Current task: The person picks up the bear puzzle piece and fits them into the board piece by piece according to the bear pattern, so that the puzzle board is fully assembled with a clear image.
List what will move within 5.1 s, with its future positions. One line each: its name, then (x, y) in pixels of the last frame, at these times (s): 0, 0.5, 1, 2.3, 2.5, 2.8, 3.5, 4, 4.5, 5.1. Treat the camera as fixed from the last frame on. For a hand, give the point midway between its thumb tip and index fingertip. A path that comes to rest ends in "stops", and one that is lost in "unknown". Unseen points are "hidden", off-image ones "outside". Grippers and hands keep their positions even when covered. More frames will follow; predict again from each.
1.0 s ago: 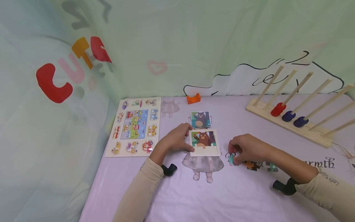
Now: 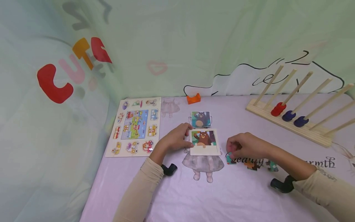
teal and brown jigsaw piece: (230, 158) (222, 154) (208, 148) (197, 147) stops
right hand: (237, 155) (229, 151) (217, 145) (206, 144) (206, 144) (206, 144) (208, 144) stops

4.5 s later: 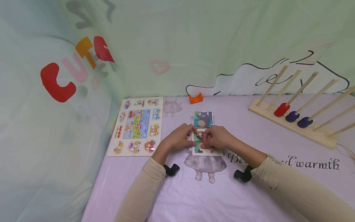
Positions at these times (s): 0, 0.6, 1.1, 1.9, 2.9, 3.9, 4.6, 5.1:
right hand: (211, 145) (211, 146) (211, 146) (212, 145) (237, 151) (257, 163) stops

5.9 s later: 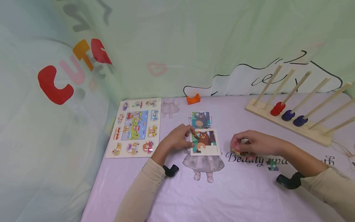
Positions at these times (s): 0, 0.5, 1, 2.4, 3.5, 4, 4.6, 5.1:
orange and brown jigsaw piece: (238, 152) (225, 147) (215, 146) (204, 148) stops
right hand: (242, 150) (230, 146) (223, 144) (216, 146) stops

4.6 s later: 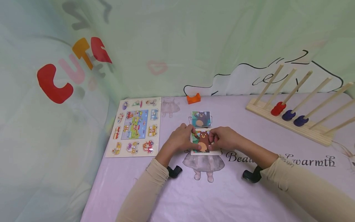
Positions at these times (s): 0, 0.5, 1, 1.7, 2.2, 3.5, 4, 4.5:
right hand: (218, 145) (219, 145) (219, 145) (225, 145) (247, 151) (277, 160) stops

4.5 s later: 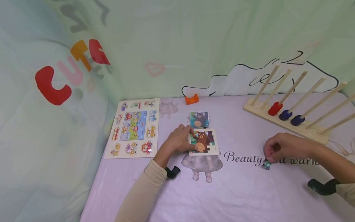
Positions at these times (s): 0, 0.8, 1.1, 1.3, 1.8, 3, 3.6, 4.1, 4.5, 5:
green and dark purple jigsaw piece: (266, 164) (247, 150) (240, 149) (235, 147) (224, 146) (213, 147) stops
left hand: (203, 142) (203, 142) (203, 142) (203, 142) (203, 142) (203, 142) (203, 142) (203, 143) (211, 144) (213, 144)
right hand: (274, 158) (253, 146) (244, 144) (239, 143) (230, 142) (220, 143) (220, 144) (224, 144) (224, 149) (224, 149)

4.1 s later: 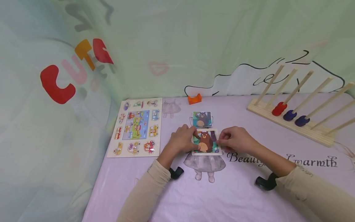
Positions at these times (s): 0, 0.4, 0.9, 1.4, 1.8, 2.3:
left hand: (206, 143) (214, 144) stops

